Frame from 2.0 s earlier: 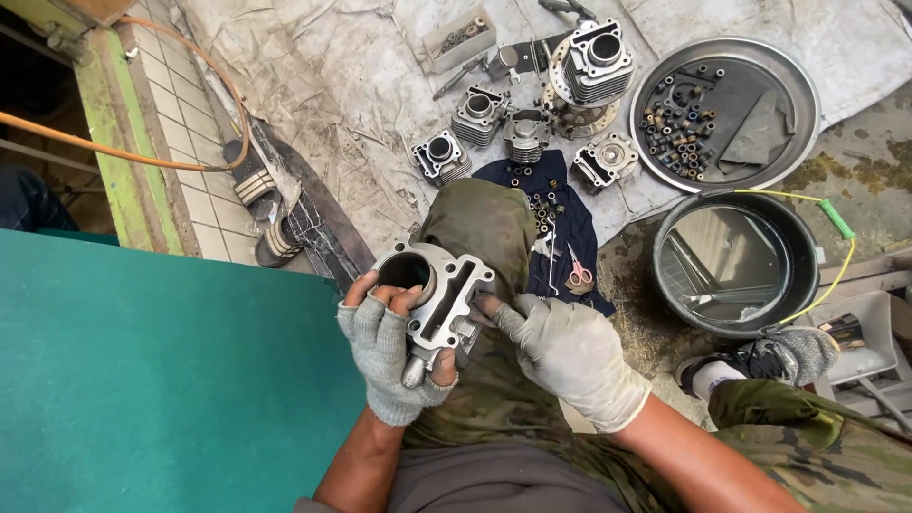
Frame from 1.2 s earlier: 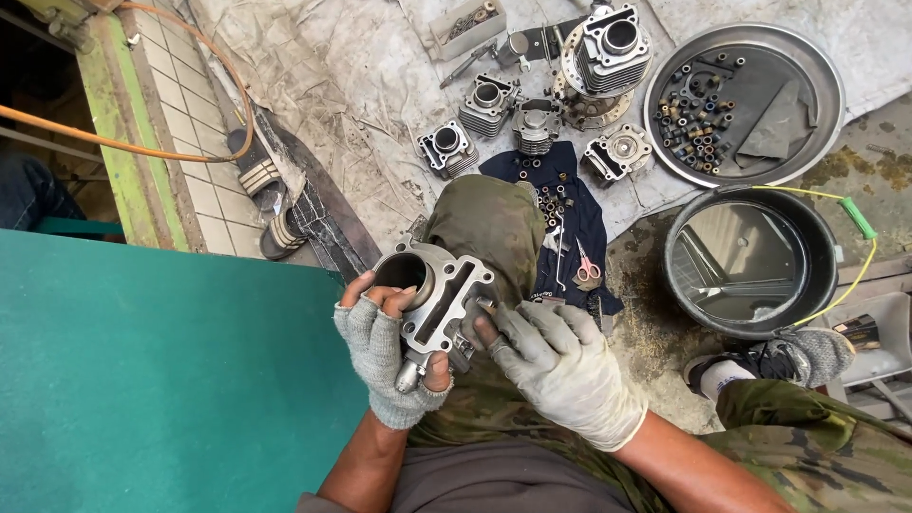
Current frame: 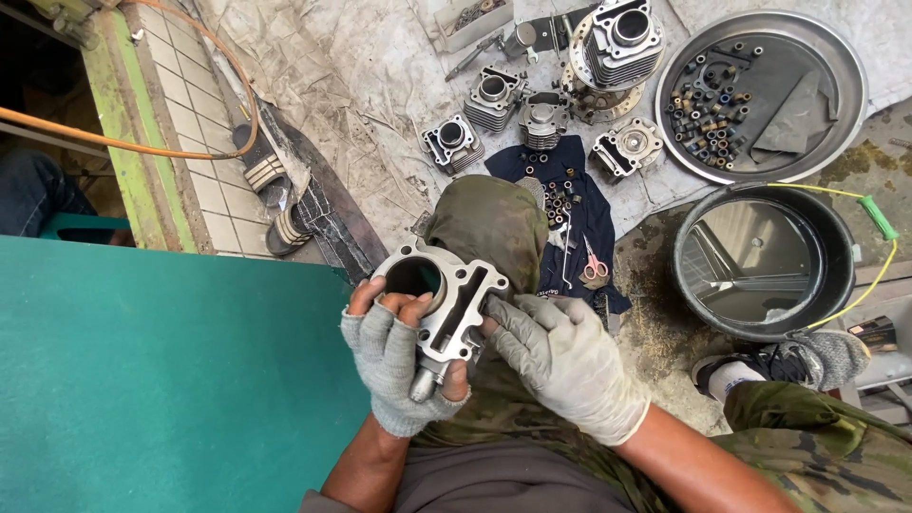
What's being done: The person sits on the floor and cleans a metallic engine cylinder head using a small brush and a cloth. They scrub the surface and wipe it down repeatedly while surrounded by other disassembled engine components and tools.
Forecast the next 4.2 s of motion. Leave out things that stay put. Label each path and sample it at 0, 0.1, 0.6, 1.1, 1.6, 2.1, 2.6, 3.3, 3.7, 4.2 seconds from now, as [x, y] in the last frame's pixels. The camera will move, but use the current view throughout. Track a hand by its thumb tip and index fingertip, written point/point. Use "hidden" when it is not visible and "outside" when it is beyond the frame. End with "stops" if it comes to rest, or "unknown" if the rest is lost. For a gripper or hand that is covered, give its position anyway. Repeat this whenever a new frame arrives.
silver engine cylinder block: [440, 304] [438, 301] [444, 307] [439, 299] [437, 298] [440, 299] [432, 302] [418, 306] [408, 302] [417, 302]
small gray sandpaper piece: [486, 313] [479, 324] [491, 318] [485, 307] [473, 320] [485, 302] [479, 308] [491, 339] [476, 302] [488, 334]
left hand: [458, 361]/[430, 301] [451, 356]/[426, 299] [459, 367]/[431, 305] [455, 353]/[426, 296] [451, 349]/[420, 296] [467, 351]/[430, 296] [455, 353]/[421, 297] [430, 359]/[402, 302] [413, 354]/[389, 298] [428, 355]/[399, 300]
right hand: [507, 342]/[484, 318] [519, 361]/[475, 332] [515, 351]/[479, 325] [525, 346]/[481, 316] [509, 349]/[468, 333] [511, 327]/[483, 309] [512, 353]/[469, 321] [503, 344]/[482, 337] [535, 331]/[487, 303] [504, 336]/[478, 338]

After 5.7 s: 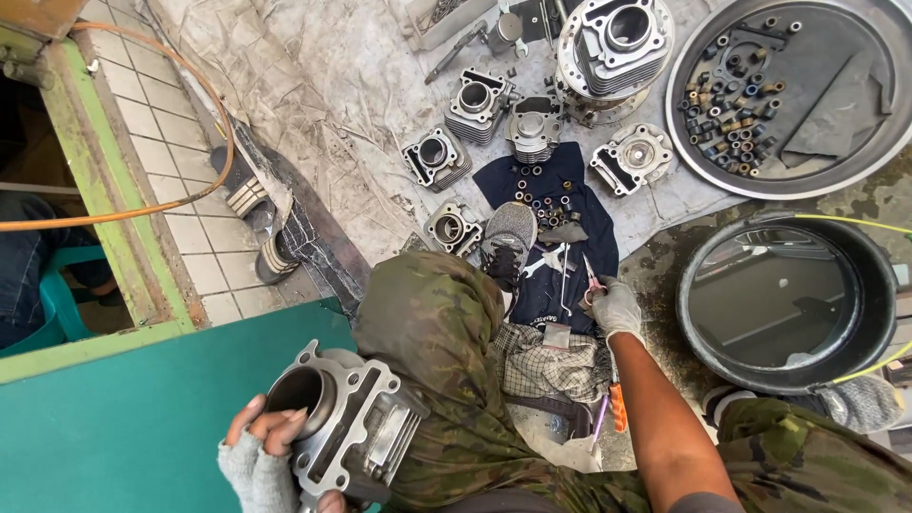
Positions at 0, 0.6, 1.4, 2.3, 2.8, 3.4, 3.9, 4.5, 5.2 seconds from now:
silver engine cylinder block: [342, 425] [341, 416] [349, 481] [324, 492] [400, 429] [441, 405] [443, 395] [462, 400] [458, 401]
pink-handled scissors: [593, 286] [595, 289] [475, 480] [492, 482] [535, 470] [570, 421] [564, 418] [542, 422] [535, 430]
left hand: [336, 487]/[304, 414] [320, 484]/[296, 407] outside/[329, 465] outside/[293, 461] [416, 507]/[387, 426] [459, 495]/[421, 400] [469, 488]/[423, 393] [480, 498]/[442, 397] [478, 493]/[440, 406]
right hand: [595, 286]/[598, 277] [589, 289]/[601, 289] outside/[463, 494] outside/[474, 497] outside/[523, 486] [578, 459]/[586, 436] [596, 459]/[562, 437] [575, 463]/[531, 437] [551, 473]/[517, 437]

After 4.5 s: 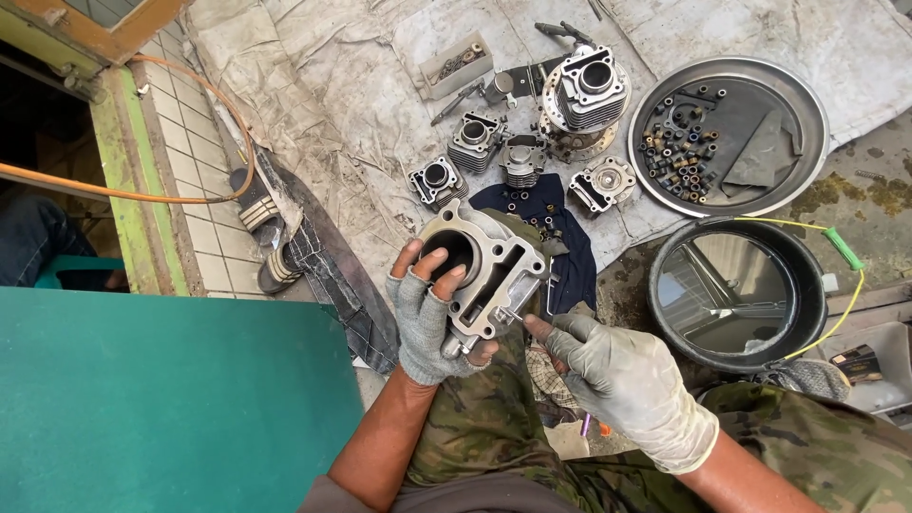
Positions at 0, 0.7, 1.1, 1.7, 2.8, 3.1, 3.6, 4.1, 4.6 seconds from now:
right hand: [566, 357]/[531, 319] [546, 366]/[519, 328] [556, 367]/[520, 322] [558, 358]/[527, 308] [557, 364]/[516, 323] [534, 350]/[520, 324] [561, 357]/[511, 321] [550, 360]/[512, 321] [554, 333]/[507, 322]

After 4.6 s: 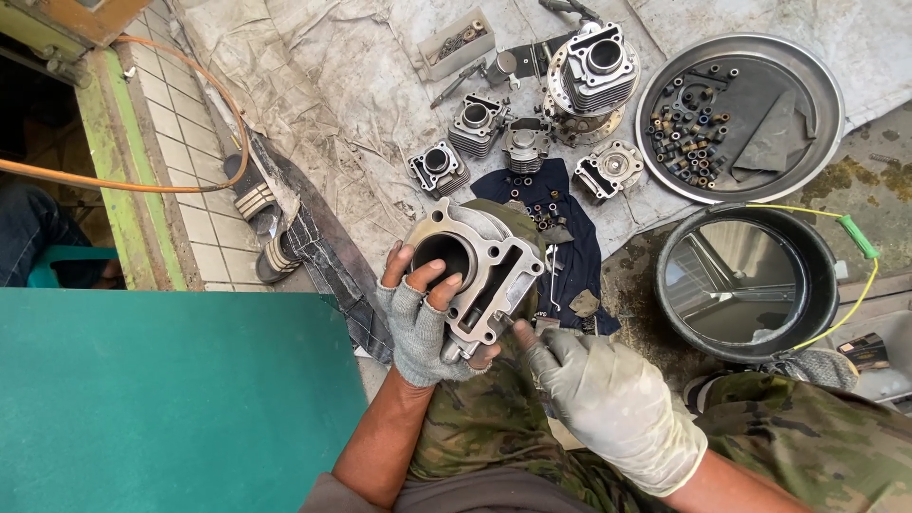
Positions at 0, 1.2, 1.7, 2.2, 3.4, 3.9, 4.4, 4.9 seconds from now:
right hand: [565, 332]/[517, 323] [552, 359]/[521, 317] [567, 370]/[524, 322] [552, 373]/[517, 327] [554, 325]/[515, 315] [560, 360]/[519, 312] [556, 348]/[514, 317] [552, 350]/[518, 313]

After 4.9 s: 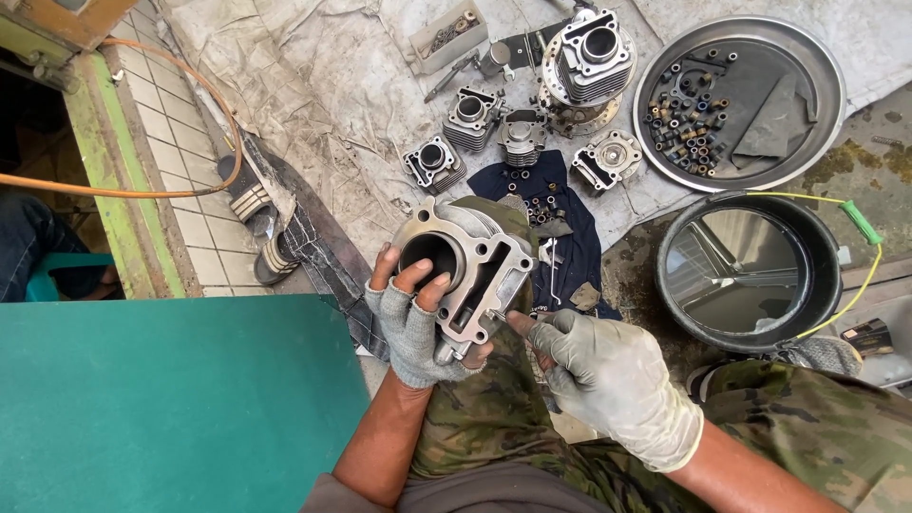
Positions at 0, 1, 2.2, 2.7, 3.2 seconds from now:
right hand: [550, 350]/[515, 314] [521, 354]/[505, 316] [524, 351]/[510, 311] [538, 355]/[514, 313] [530, 348]/[511, 305]

